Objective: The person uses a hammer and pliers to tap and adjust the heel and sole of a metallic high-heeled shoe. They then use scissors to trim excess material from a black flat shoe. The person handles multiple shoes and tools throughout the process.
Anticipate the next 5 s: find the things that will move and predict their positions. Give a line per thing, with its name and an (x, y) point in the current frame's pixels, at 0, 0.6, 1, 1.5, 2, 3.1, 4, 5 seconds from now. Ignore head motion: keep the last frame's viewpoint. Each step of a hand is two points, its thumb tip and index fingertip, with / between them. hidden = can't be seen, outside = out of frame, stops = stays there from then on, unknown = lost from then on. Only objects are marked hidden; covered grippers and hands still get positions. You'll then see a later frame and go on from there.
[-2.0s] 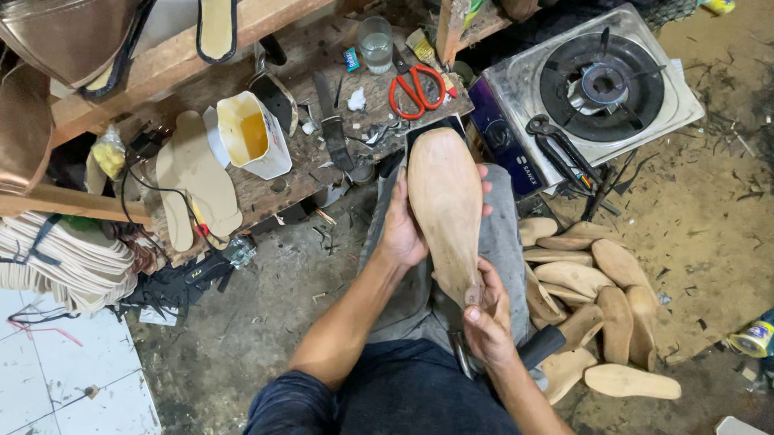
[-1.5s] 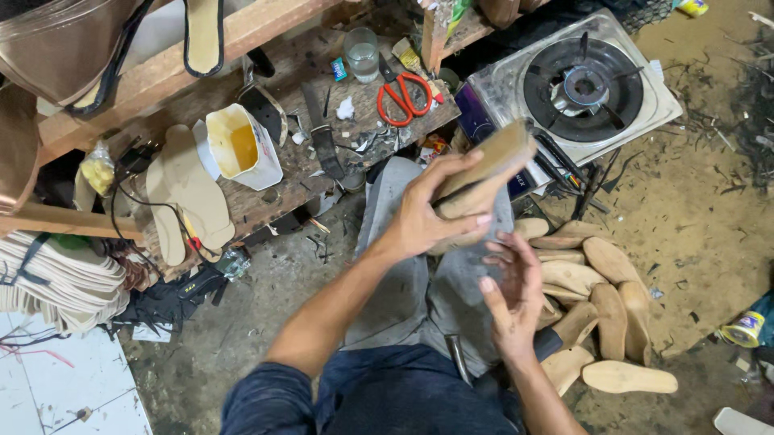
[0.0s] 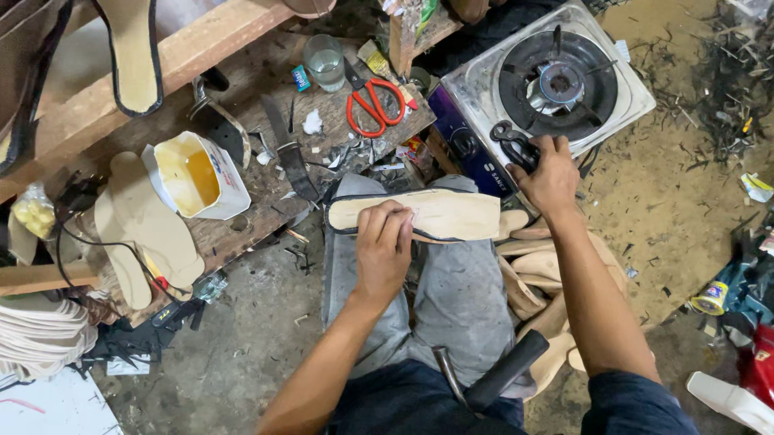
wooden shoe last with insole: (418, 216) (418, 218) (417, 217) (422, 214) (424, 213) (424, 215) (427, 209) (374, 156)
black-handled cobbler's hammer: (496, 377) (496, 377) (496, 377) (496, 377) (496, 377) (482, 242) (470, 240) (496, 393)
black pincer pliers: (518, 147) (527, 145) (532, 164) stops
left hand: (409, 221)/(409, 212) (411, 224)/(409, 215) (411, 225)/(409, 214) (414, 222)/(414, 213) (414, 218)/(414, 208) (422, 217)/(417, 205) (440, 232)/(401, 175) (346, 161)/(396, 139)
right hand: (513, 165)/(535, 143) (521, 154)/(531, 148) (496, 129)/(500, 125) (495, 125)/(497, 120) (423, 208)/(429, 206) (473, 264)/(482, 248) (467, 266)/(474, 249) (460, 276)/(452, 266)

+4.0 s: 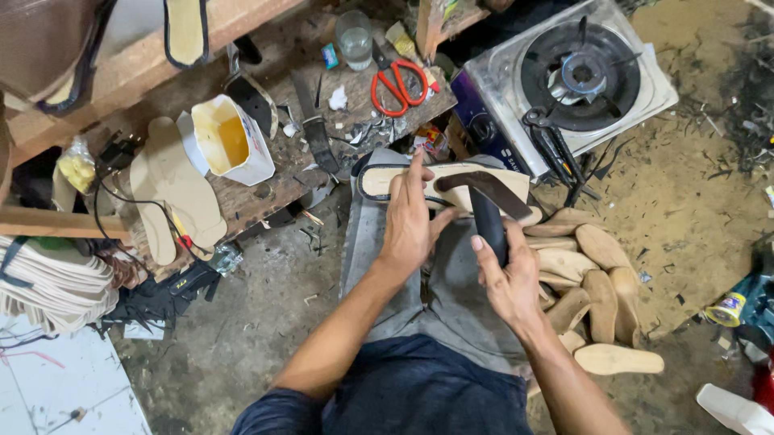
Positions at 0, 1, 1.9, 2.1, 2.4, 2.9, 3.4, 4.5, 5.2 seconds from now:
wooden shoe last with insole: (445, 187) (399, 130) (353, 220) (351, 224) (355, 229) (398, 267) (392, 273) (373, 290) (382, 291)
black-handled cobbler's hammer: (486, 217) (506, 358) stops
red-handled scissors: (393, 80) (393, 80) (378, 73) (377, 79) (421, 85) (444, 266) (457, 278) (493, 272) (487, 265)
left hand: (456, 211)/(423, 151) (372, 132)/(420, 116) (338, 183)/(335, 177) (336, 186)/(332, 181) (339, 186)/(338, 176) (382, 206)/(391, 191) (390, 225)/(396, 204) (412, 276)/(420, 249) (415, 267)/(421, 248)
right hand: (481, 246)/(489, 232) (474, 254)/(466, 245) (402, 97)/(401, 87) (389, 90)/(391, 65) (429, 108)/(441, 90) (445, 264)/(459, 241) (452, 266)/(468, 258) (494, 276)/(508, 263) (477, 270)/(497, 262)

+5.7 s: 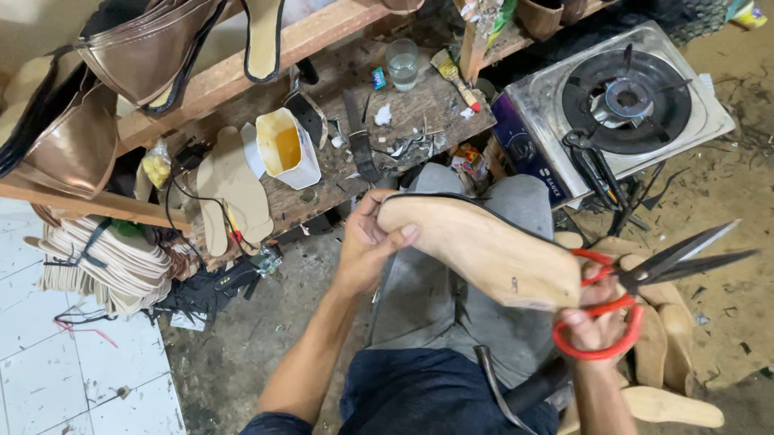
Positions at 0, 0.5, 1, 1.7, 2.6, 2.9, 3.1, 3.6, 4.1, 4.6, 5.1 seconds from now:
wooden shoe last with insole: (481, 248) (487, 213) (386, 175) (368, 153) (364, 187) (376, 198) (394, 200) (476, 217) (465, 211) (474, 216) (474, 216)
red-handled scissors: (626, 285) (572, 235) (504, 269) (496, 271) (453, 124) (430, 109) (439, 105) stops
stack of bronze shoe uppers: outside outside outside outside outside outside outside outside outside (442, 89) (439, 120)
left hand: (419, 233)/(407, 197) (492, 296)/(486, 246) (460, 233)/(433, 197) (435, 233)/(417, 194) (414, 231)/(393, 206) (419, 240)/(400, 216) (440, 231)/(426, 212) (489, 250)/(498, 235) outside (446, 169)/(462, 177) (398, 140)/(409, 148)
right hand: (568, 315)/(585, 274) (553, 251)/(541, 240) (472, 278)/(484, 232) (484, 271)/(491, 272) (451, 141)/(468, 131) (439, 120)/(446, 105) (462, 176)/(462, 193) (538, 217)/(536, 223) (528, 198)/(533, 185) (490, 200)/(498, 170) (504, 219)/(515, 214)

